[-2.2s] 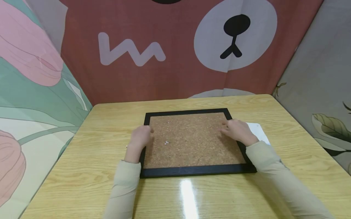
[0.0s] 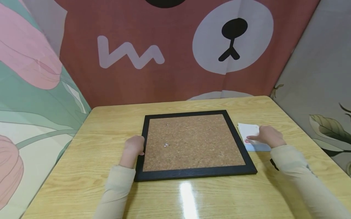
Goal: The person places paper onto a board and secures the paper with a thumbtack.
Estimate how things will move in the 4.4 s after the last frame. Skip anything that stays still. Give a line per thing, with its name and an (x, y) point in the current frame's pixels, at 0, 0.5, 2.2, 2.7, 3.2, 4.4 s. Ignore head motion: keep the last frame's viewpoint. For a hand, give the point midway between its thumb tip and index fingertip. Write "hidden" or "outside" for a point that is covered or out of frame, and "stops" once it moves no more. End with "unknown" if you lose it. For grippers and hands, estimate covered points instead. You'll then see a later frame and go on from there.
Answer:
white note paper with blue border: (254, 137) (254, 137) hidden hidden (250, 125) (224, 125)

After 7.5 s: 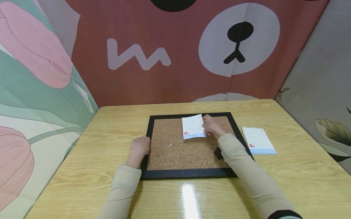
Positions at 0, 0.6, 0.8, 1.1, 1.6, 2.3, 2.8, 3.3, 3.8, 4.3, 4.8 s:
white note paper with blue border: (194, 127) (189, 128) (187, 127) (184, 128) (179, 129) (174, 128) (170, 129) (167, 128) (166, 129) stops
left hand: (147, 148) (147, 147) (147, 147) (147, 149) (148, 152) (148, 152) (149, 151) (149, 151) (149, 150) (156, 134) (162, 129)
right hand: (204, 122) (199, 123) (197, 123) (194, 123) (189, 124) (185, 124) (179, 126) (176, 126) (175, 127) stops

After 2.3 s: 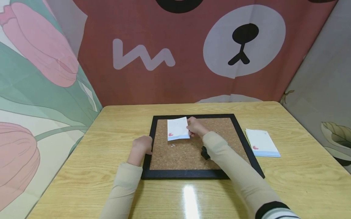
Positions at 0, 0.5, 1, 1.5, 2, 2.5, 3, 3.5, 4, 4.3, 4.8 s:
white note paper with blue border: (178, 128) (173, 129) (171, 128) (169, 129) stops
left hand: (151, 152) (152, 151) (152, 151) (152, 150) (160, 134) (166, 129) (166, 129) unknown
right hand: (188, 124) (183, 126) (179, 127) (178, 127) (177, 126) (176, 126) (174, 130) (171, 131) unknown

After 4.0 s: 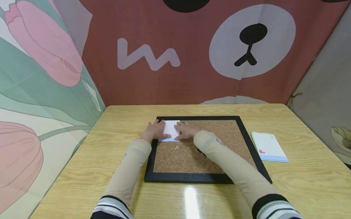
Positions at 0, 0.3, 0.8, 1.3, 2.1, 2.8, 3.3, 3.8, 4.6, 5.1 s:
left hand: (169, 129) (168, 131) (168, 131) (168, 131) (159, 129) (148, 136) (148, 134) (148, 134) (149, 134) (151, 130)

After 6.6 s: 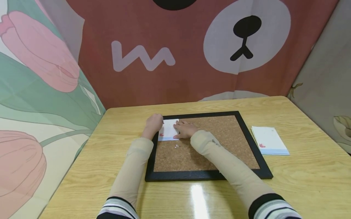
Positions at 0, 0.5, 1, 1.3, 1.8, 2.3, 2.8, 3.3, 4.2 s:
left hand: (164, 123) (169, 123) (173, 122) (174, 123) (173, 121) (170, 121) (168, 125) stops

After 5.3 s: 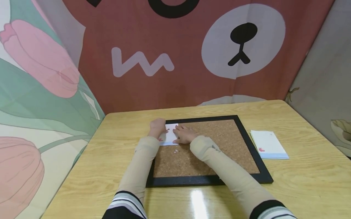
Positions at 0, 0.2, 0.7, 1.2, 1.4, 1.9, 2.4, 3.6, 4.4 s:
left hand: (167, 131) (166, 133) (165, 137) stops

